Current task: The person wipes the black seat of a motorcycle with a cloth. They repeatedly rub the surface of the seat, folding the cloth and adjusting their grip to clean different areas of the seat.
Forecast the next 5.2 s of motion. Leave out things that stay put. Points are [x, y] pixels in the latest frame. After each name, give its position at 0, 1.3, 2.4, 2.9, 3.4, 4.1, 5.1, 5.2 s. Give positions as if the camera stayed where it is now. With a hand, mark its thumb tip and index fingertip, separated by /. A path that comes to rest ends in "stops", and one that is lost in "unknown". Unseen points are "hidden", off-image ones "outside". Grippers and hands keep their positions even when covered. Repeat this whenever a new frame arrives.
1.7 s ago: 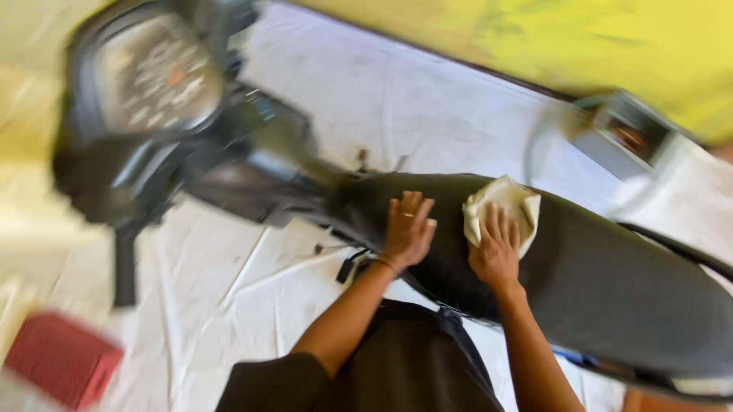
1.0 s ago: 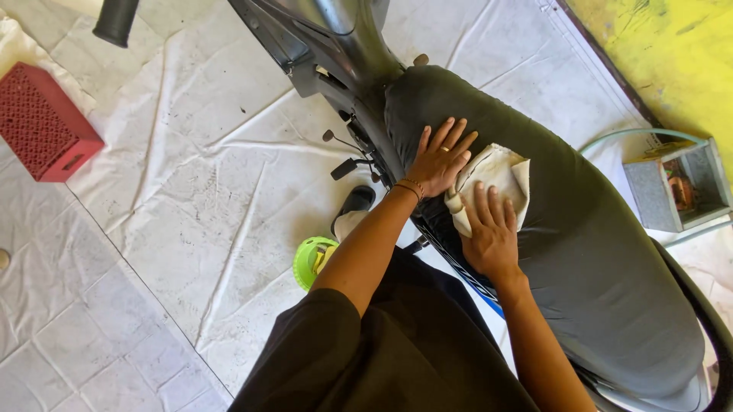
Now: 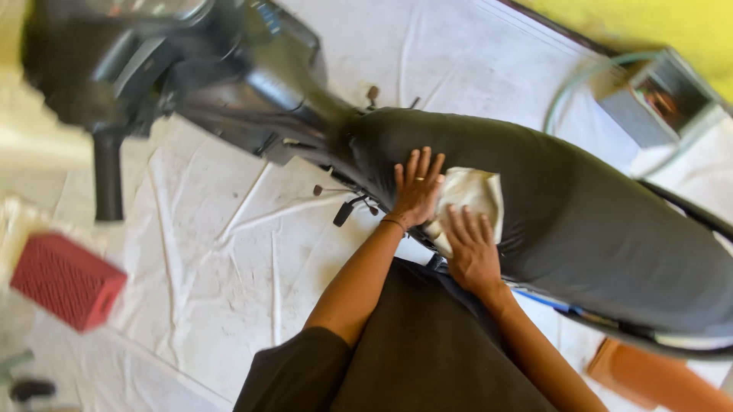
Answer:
cream cleaning cloth: [467, 206] [504, 300] outside [623, 306] [590, 224] [695, 294] outside outside
left hand: [439, 180]/[441, 156] [526, 196]/[546, 184] [582, 247]/[578, 216] [543, 244]/[553, 215] [497, 228]/[511, 200] [629, 263]/[635, 225] [679, 273]/[658, 237] [687, 278]/[662, 240]
right hand: [450, 253]/[443, 219] [547, 336]/[537, 328] [719, 317]/outside [655, 327]/[634, 325] [555, 256]/[580, 226] [643, 286]/[675, 274] outside outside

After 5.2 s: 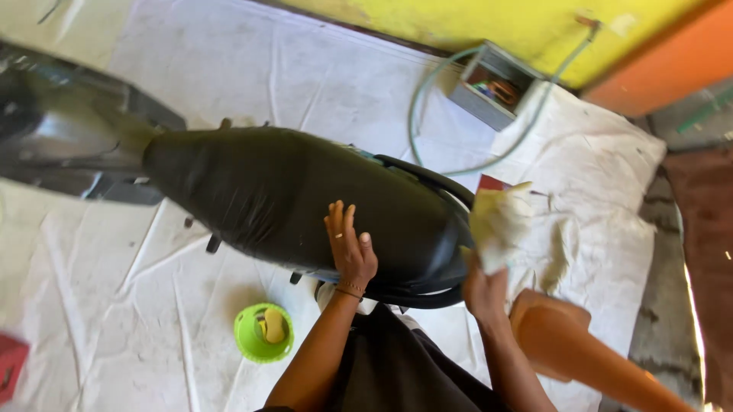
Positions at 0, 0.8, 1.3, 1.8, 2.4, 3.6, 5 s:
cream cleaning cloth: [498, 227] [400, 180] [222, 263] [250, 192] [381, 175] [324, 139] [323, 142]
left hand: [365, 233]/[352, 204] [329, 230]/[331, 202] [183, 220]/[190, 207] [183, 220]/[200, 204] [270, 194]/[256, 171] [302, 174]/[294, 155] [289, 182]/[286, 165]
right hand: [469, 250]/[477, 240] [368, 196]/[380, 170] [228, 292]/[230, 280] [251, 227]/[245, 199] [356, 200]/[366, 192] [326, 161]/[325, 138] [311, 152]/[323, 136]

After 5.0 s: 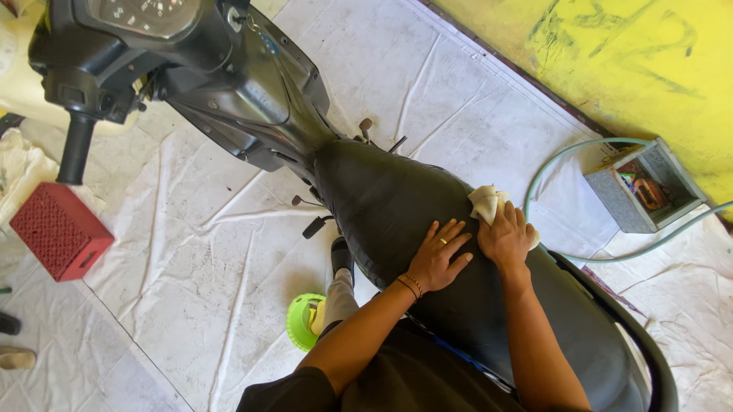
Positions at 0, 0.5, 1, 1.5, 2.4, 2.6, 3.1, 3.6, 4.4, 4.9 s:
cream cleaning cloth: [495, 211] [401, 182] [466, 166] [348, 131] [401, 171] [505, 223] [283, 149] [328, 144] [353, 157] [428, 281]
left hand: [468, 254]/[468, 234] [332, 159]/[327, 144] [333, 155]/[329, 134] [324, 151]/[316, 126] [289, 155]/[300, 143] [287, 160]/[304, 150] [260, 158]/[275, 165] [256, 157]/[291, 161] [269, 147]/[295, 147] [331, 178]/[347, 158]
right hand: [480, 217]/[494, 202] [369, 195]/[382, 177] [461, 166]/[465, 182] [363, 121]/[370, 143] [421, 178]/[429, 193] [478, 218]/[485, 219] [274, 156]/[285, 160] [316, 165]/[307, 142] [339, 181]/[347, 152] [424, 286]/[435, 299]

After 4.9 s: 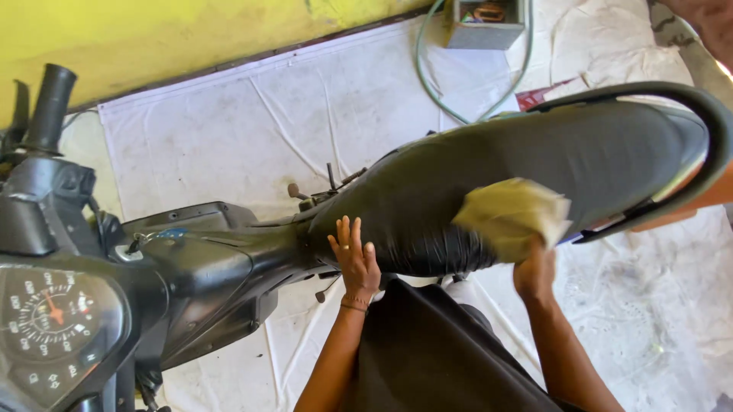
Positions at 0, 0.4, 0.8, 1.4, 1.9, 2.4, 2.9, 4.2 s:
cream cleaning cloth: [513, 217] [402, 225] [499, 244] [482, 244] [354, 338] [298, 293] [322, 245] [315, 249]
left hand: [369, 243]/[358, 218] [345, 239]/[341, 214] [402, 226]/[382, 206] [387, 237]/[374, 216] [355, 320]/[343, 282] [305, 294]/[303, 291] [334, 242]/[312, 245] [327, 237]/[304, 237]
right hand: [519, 223]/[529, 222] [412, 266]/[400, 242] [521, 259]/[511, 258] [470, 280]/[458, 262] [365, 333]/[367, 322] [351, 233]/[348, 218] [354, 232]/[354, 211] [357, 230]/[359, 211]

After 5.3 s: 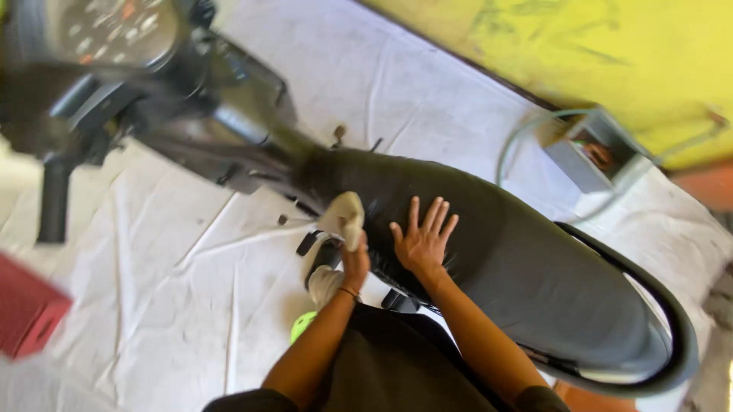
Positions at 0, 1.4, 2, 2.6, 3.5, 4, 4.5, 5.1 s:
cream cleaning cloth: [342, 219] [366, 257] [474, 201] [371, 222] [449, 217] [385, 207] [386, 212] [445, 267]
left hand: [360, 234]/[357, 228] [356, 238]/[356, 234] [339, 146]/[343, 130] [321, 139]/[333, 128] [357, 165]/[362, 144] [350, 158]/[363, 143] [352, 161]/[364, 145] [408, 208]/[423, 183]
right hand: [389, 226]/[414, 200] [425, 257]/[384, 244] [447, 216]/[456, 195] [392, 230]/[393, 232] [436, 218]/[455, 196] [378, 208]/[379, 192] [379, 213]/[380, 195] [424, 268]/[439, 257]

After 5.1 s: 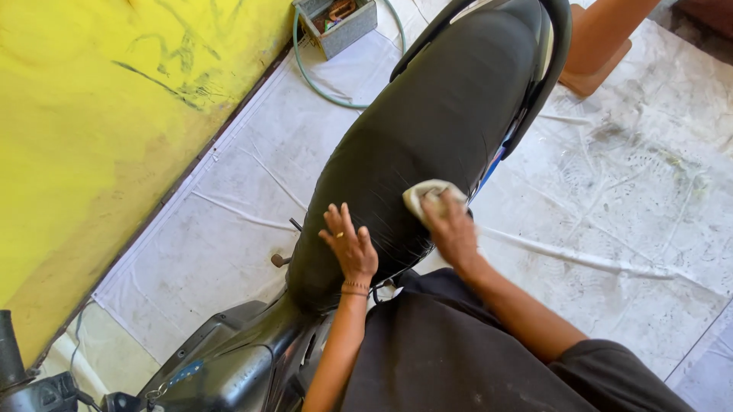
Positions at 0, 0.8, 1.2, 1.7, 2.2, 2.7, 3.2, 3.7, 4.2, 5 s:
cream cleaning cloth: [433, 199] [494, 158] [493, 220] [494, 137] [526, 55] [489, 134] [490, 38] [423, 79] [509, 58] [472, 143]
left hand: [363, 228]/[343, 205] [468, 163]/[464, 134] [468, 136]/[457, 111] [456, 118]/[436, 98] [455, 107]/[432, 89] [438, 96]/[416, 80] [430, 100]/[403, 87] [424, 105]/[387, 95] [416, 121]/[391, 110] [416, 148]/[399, 128]
right hand: [429, 219]/[421, 203] [482, 189]/[500, 168] [498, 231]/[490, 214] [494, 161]/[488, 130] [527, 87]/[526, 62] [508, 149]/[488, 131] [491, 59]/[471, 33] [432, 91]/[408, 83] [493, 93]/[474, 72] [476, 160]/[458, 151]

